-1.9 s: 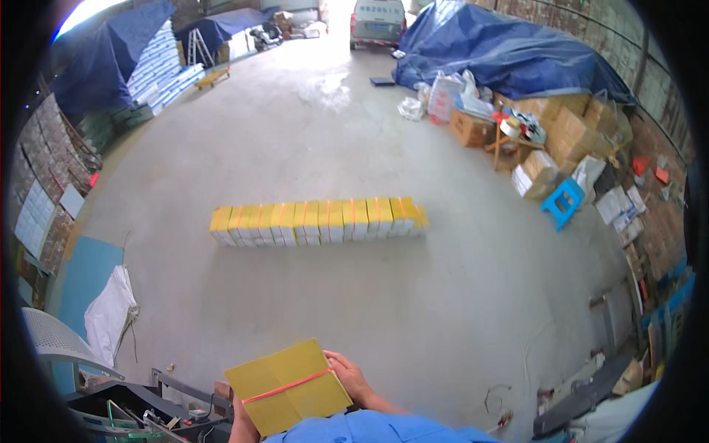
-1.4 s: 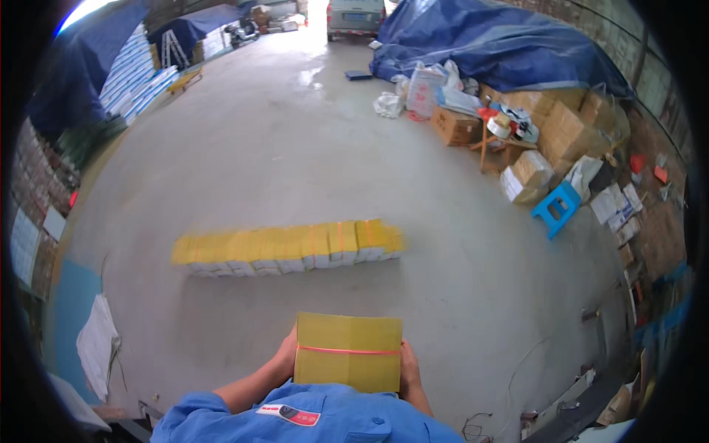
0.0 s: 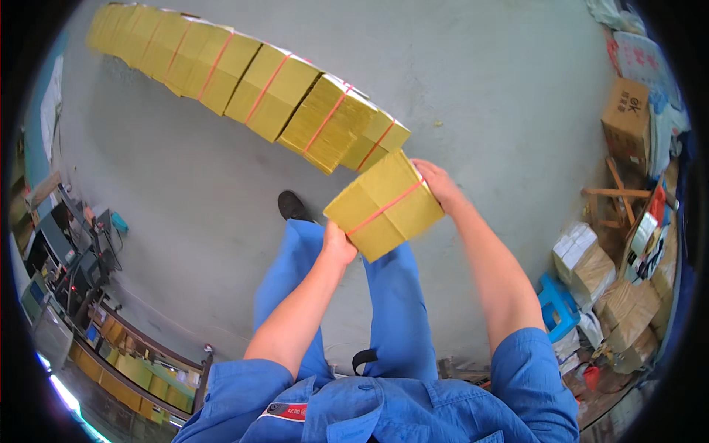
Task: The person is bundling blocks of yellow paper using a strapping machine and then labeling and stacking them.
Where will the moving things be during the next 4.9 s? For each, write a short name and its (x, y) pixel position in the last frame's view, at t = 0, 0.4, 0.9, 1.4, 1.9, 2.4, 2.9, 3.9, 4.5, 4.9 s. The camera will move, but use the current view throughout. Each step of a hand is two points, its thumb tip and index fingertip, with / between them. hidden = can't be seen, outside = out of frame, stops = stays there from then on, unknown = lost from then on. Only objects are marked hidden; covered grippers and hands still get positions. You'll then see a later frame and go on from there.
strapped yellow paper bundle: (384, 206) (380, 164) (372, 163) (362, 191) hidden hidden hidden hidden hidden hidden
left hand: (340, 206)/(357, 202) (338, 178)/(357, 181) (307, 197)/(309, 201) (278, 351)/(286, 349) (243, 364)/(251, 358) (243, 360)/(250, 354) (194, 384)/(197, 381) (175, 415)/(182, 420) (179, 422)/(180, 421) (180, 424)/(179, 424)
right hand: (417, 167)/(409, 165) (398, 124)/(393, 124) (403, 164)/(402, 150) (360, 299)/(361, 289) (173, 240)/(175, 232) (107, 254)/(109, 249) (130, 323)/(133, 319) (156, 392)/(158, 391) (168, 413)/(170, 412) (171, 415)/(172, 413)

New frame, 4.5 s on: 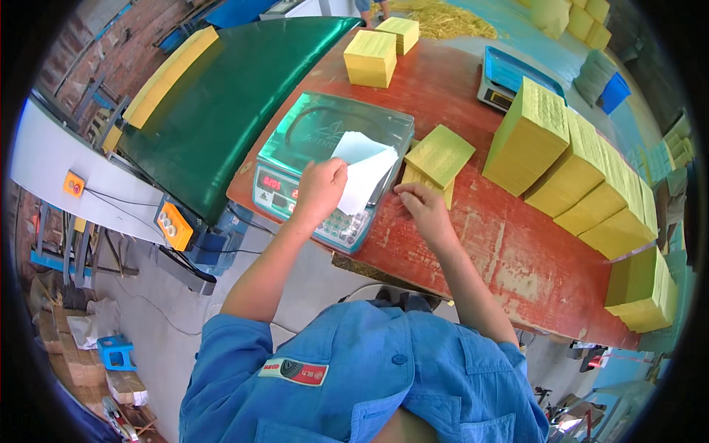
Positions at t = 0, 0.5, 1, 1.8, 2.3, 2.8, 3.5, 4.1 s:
yellow paper block: (526, 137) (526, 137) (526, 137) (526, 137) (526, 137) (526, 137) (526, 137) (499, 137)
white paper sheet: (366, 177) (367, 177) (361, 160) (389, 166) (470, 213) (517, 123) (515, 99) (501, 108)
white paper sheet: hidden hidden hidden (385, 129) (527, 241) (522, 252) stops
small pile of white sheets: (354, 153) (358, 148) (350, 150) (374, 163) (391, 173) stops
left hand: (349, 169)/(347, 167) (339, 166)/(349, 149) (362, 183)/(355, 174) (358, 175)/(367, 159) (451, 206)/(449, 210) (501, 115)/(496, 117) (503, 86)/(495, 88) (527, 92)/(510, 91)
right hand: (404, 195)/(396, 191) (400, 164)/(398, 167) (376, 142)/(379, 149) (389, 172)/(383, 160) (543, 246)/(543, 260) (535, 259)/(538, 269) stops

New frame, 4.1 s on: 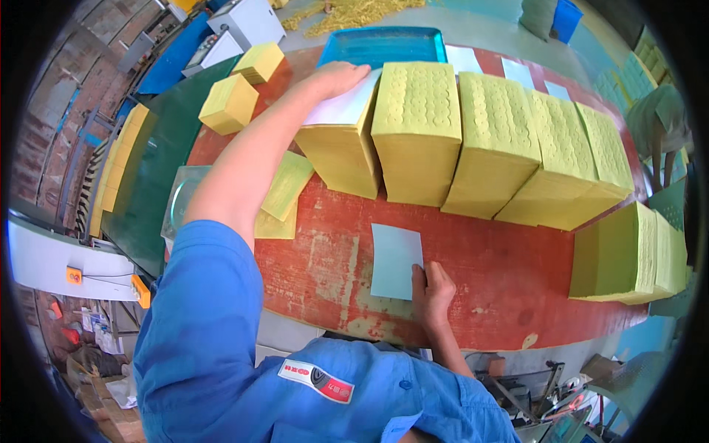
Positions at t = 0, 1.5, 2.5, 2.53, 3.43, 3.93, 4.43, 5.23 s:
yellow paper block: (341, 138) (321, 323) outside outside outside outside outside outside
white paper sheet: (397, 262) (368, 349) outside outside outside outside hidden hidden
left hand: (363, 68)/(354, 75) (313, 270)/(341, 240) outside outside outside outside outside outside
right hand: (418, 268)/(426, 279) (374, 367)/(374, 351) outside outside outside outside outside outside

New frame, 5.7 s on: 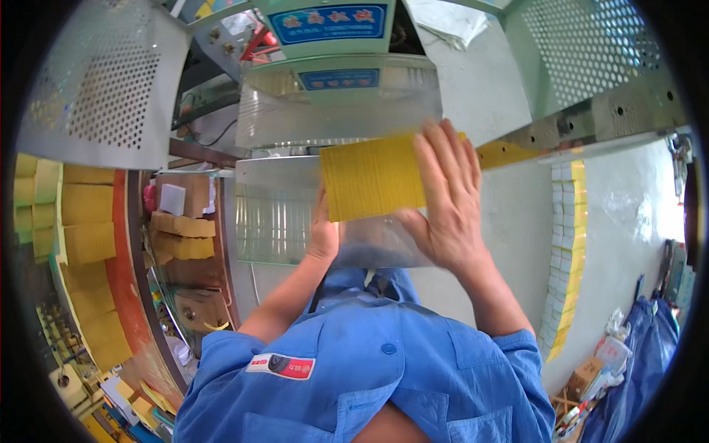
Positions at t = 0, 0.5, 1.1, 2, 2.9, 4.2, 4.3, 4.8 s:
yellow paper block: (382, 177) (393, 174) (380, 195) (382, 211) (374, 147) (380, 144) (379, 145) (350, 223)
left hand: (323, 197)/(332, 180) (331, 200)/(338, 187) (299, 199)/(316, 187) (311, 214)/(334, 203) (312, 139)/(326, 132) (335, 143)/(343, 137) (332, 145)/(341, 138) (286, 225)/(294, 227)
right hand: (410, 197)/(429, 142) (423, 214)/(429, 181) (440, 205)/(448, 199) (447, 200)/(437, 184) (440, 147)/(427, 131) (434, 149)/(420, 140) (430, 150)/(424, 138) (418, 217)/(416, 212)

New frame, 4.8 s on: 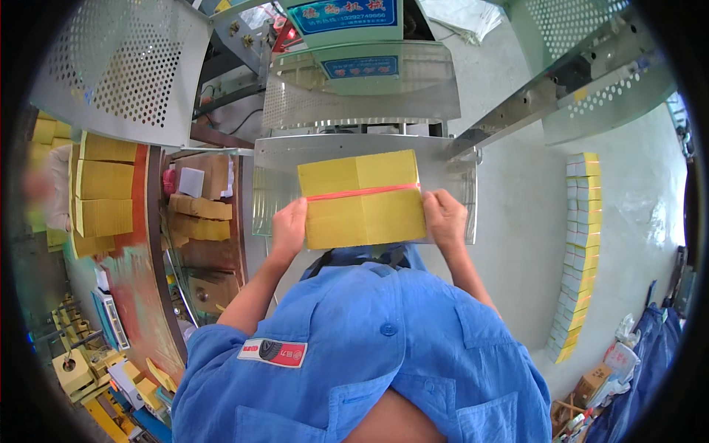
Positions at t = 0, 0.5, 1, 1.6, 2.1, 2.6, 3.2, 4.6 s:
yellow paper block: (361, 199) (366, 165) (365, 187) (385, 184) (392, 184) (383, 182) (369, 189) (469, 304)
left hand: (300, 200)/(308, 204) (296, 177)/(312, 161) (314, 204)/(322, 189) (317, 200)/(324, 188) (315, 193)/(319, 184) (311, 187)/(308, 188) (297, 181)/(303, 176) (446, 282)/(451, 274)
right hand: (427, 195)/(425, 191) (436, 173)/(431, 152) (429, 199)/(421, 186) (437, 200)/(438, 190) (449, 194)/(450, 186) (435, 198)/(436, 189) (433, 186)/(425, 180) (495, 337)/(496, 323)

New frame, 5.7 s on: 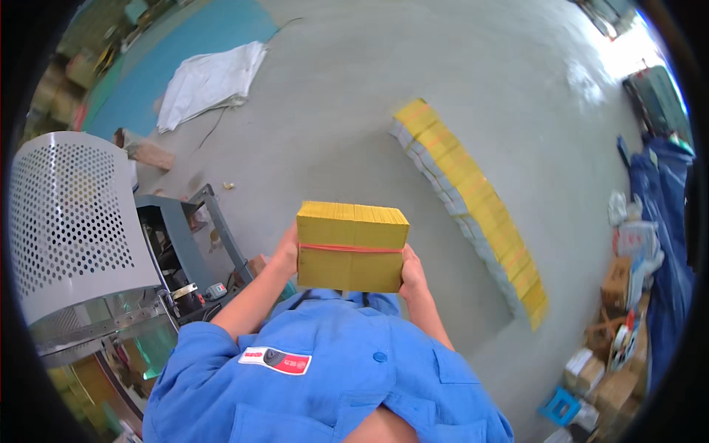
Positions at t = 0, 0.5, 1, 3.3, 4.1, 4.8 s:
yellow paper block: (351, 247) (350, 168) (371, 152) hidden hidden hidden
left hand: (307, 217)/(322, 221) (308, 160)/(325, 159) (345, 152)/(355, 155) (399, 386)/(402, 378) outside outside
right hand: (403, 244)/(392, 239) (388, 146)/(381, 156) (393, 136)/(388, 143) (293, 341)/(298, 339) (237, 441)/(238, 438) outside

